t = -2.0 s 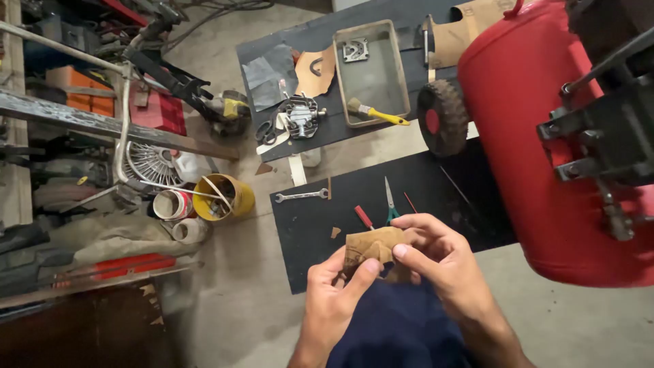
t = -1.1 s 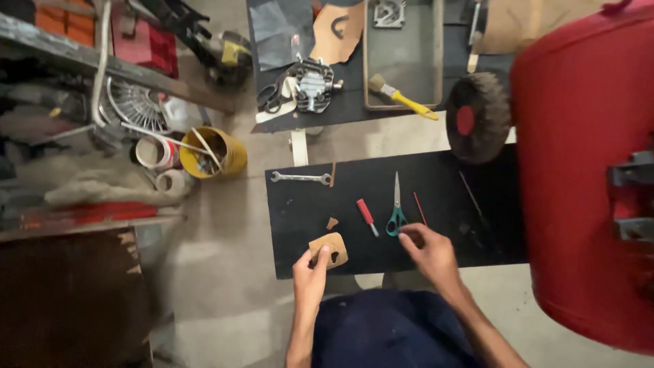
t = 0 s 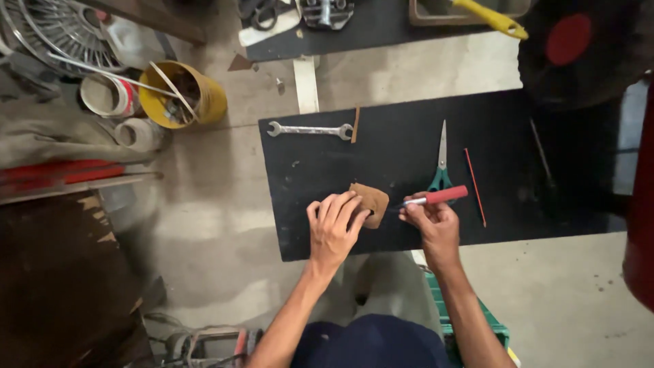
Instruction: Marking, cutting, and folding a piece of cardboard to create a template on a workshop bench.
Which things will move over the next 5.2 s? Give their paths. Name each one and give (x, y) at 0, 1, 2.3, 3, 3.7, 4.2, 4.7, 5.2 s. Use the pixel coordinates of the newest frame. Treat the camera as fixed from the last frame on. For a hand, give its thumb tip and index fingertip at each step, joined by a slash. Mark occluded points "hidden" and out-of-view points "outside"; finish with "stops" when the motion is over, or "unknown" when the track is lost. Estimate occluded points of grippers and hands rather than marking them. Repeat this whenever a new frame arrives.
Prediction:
brown cardboard template: (369, 204) (365, 202) (380, 201) (389, 179) (384, 175) stops
red-handled craft knife: (437, 197) (411, 216) (450, 205) (415, 195) (405, 192) (402, 192) (399, 195) (397, 197)
left hand: (369, 211)/(361, 197) (365, 213)/(367, 204) (374, 218)/(367, 204) (370, 196)/(370, 182) (368, 192)/(363, 190) stops
right hand: (410, 207)/(415, 196) (391, 210)/(395, 206) (424, 193)/(427, 185) (391, 189)/(393, 183) (389, 186)/(391, 185) (386, 185)/(389, 183) (385, 186)/(387, 184) (382, 190)/(384, 189)

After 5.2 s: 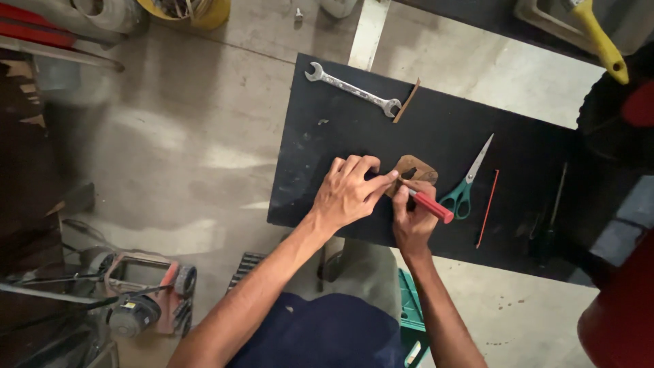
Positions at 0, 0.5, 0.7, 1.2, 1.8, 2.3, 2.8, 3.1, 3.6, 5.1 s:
red-handled craft knife: (429, 204) (426, 207) (425, 207) (436, 201) (447, 202) (457, 202) (439, 197) (438, 197) (435, 202) (457, 202)
right hand: (402, 185)/(404, 185) (402, 187)/(404, 188) (404, 188)/(405, 189) (409, 191)/(410, 191) (414, 192)/(415, 189) (425, 191)/(426, 191) (408, 186)/(411, 182) (407, 185)/(411, 182) (406, 187)/(408, 185) (425, 192)/(426, 193)

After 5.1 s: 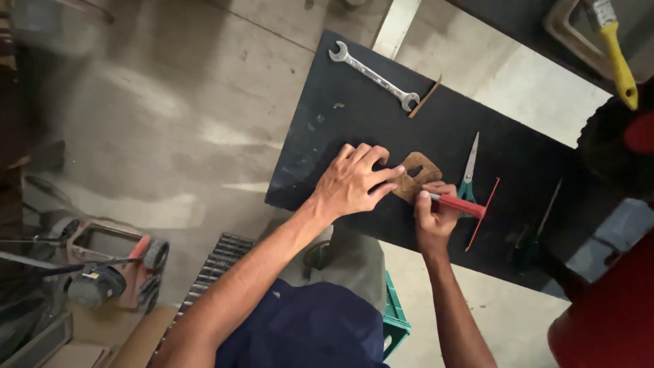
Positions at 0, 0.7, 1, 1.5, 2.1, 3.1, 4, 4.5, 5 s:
brown cardboard template: (416, 176) (416, 173) (416, 173) (416, 173) (416, 172) (409, 175) (531, 322) outside outside
red-handled craft knife: (457, 203) (439, 205) (437, 206) (435, 208) (431, 210) (484, 201) (527, 240) stops
left hand: (397, 184)/(392, 175) (397, 183)/(392, 175) (397, 183)/(390, 176) (397, 183)/(390, 176) (397, 183)/(390, 176) (391, 183)/(402, 173) (539, 364)/(517, 335) outside outside
right hand: (427, 190)/(427, 191) (410, 189)/(415, 191) (410, 187)/(414, 190) (410, 190)/(413, 193) (408, 191)/(410, 193) (471, 214)/(478, 220) outside/(507, 331) outside outside

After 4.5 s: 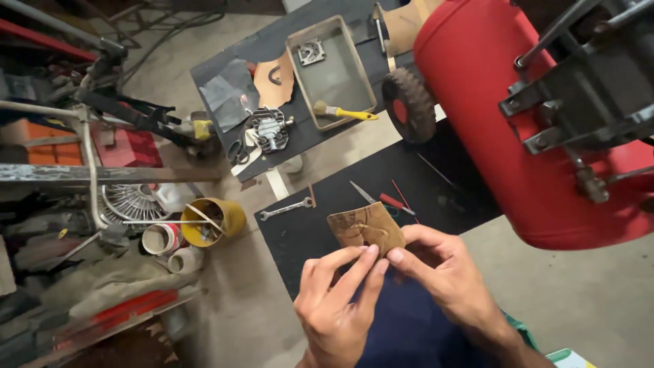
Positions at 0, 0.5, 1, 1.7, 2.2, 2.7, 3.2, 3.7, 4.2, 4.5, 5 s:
brown cardboard template: (366, 230) (381, 233) (370, 248) (358, 282) (358, 290) (360, 292) (367, 306) (366, 303) (366, 300) (367, 302) (367, 317)
left hand: (382, 258)/(374, 249) (392, 263)/(389, 258) (353, 306)/(350, 293) (376, 300)/(358, 284) (375, 303)/(349, 289) (377, 309)/(348, 288) (380, 314)/(350, 304) (381, 311)/(348, 309) (373, 311)/(347, 292) (377, 314)/(348, 295) (378, 319)/(350, 297)
right hand: (391, 256)/(384, 251) (402, 266)/(402, 250) (395, 265)/(389, 248) (388, 279)/(386, 262) (388, 295)/(414, 279) (393, 297)/(433, 288) (391, 308)/(432, 292) (385, 307)/(423, 286) (388, 308)/(413, 277) (386, 307)/(410, 279) (390, 310)/(406, 269)

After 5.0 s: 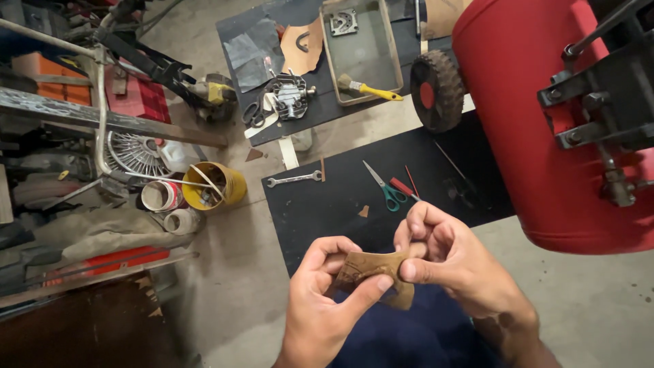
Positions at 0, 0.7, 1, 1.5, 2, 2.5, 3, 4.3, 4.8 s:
brown cardboard template: (376, 277) (375, 282) (373, 281) (370, 277) (369, 274) (371, 270) (368, 268) (340, 209) (337, 202)
left hand: (387, 280)/(360, 256) (400, 282)/(359, 249) (393, 279)/(354, 248) (385, 277)/(349, 248) (383, 273)/(348, 246) (383, 270)/(351, 243) (385, 269)/(351, 242) (343, 207)/(329, 200) (338, 207)/(335, 201)
right hand: (402, 271)/(421, 237) (405, 271)/(406, 247) (398, 267)/(403, 243) (404, 269)/(410, 239) (401, 265)/(409, 238) (403, 263)/(414, 235) (398, 261)/(413, 233) (435, 197)/(435, 193) (423, 201)/(423, 185)

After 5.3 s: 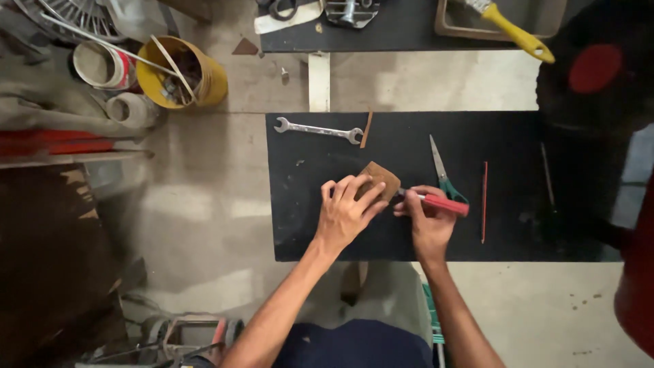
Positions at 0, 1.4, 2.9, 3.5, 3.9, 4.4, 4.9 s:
brown cardboard template: (378, 183) (378, 180) (377, 182) (376, 185) (529, 312) outside outside
red-handled craft knife: (438, 202) (418, 211) (503, 207) (515, 194) stops
left hand: (385, 203)/(384, 186) (380, 201)/(378, 180) (378, 202)/(375, 178) (383, 180)/(371, 166) (522, 334)/(505, 313) outside outside
right hand: (411, 191)/(415, 189) (398, 196)/(402, 199) (477, 210)/(479, 220) (479, 210)/(502, 197) (540, 312)/(527, 284) outside outside

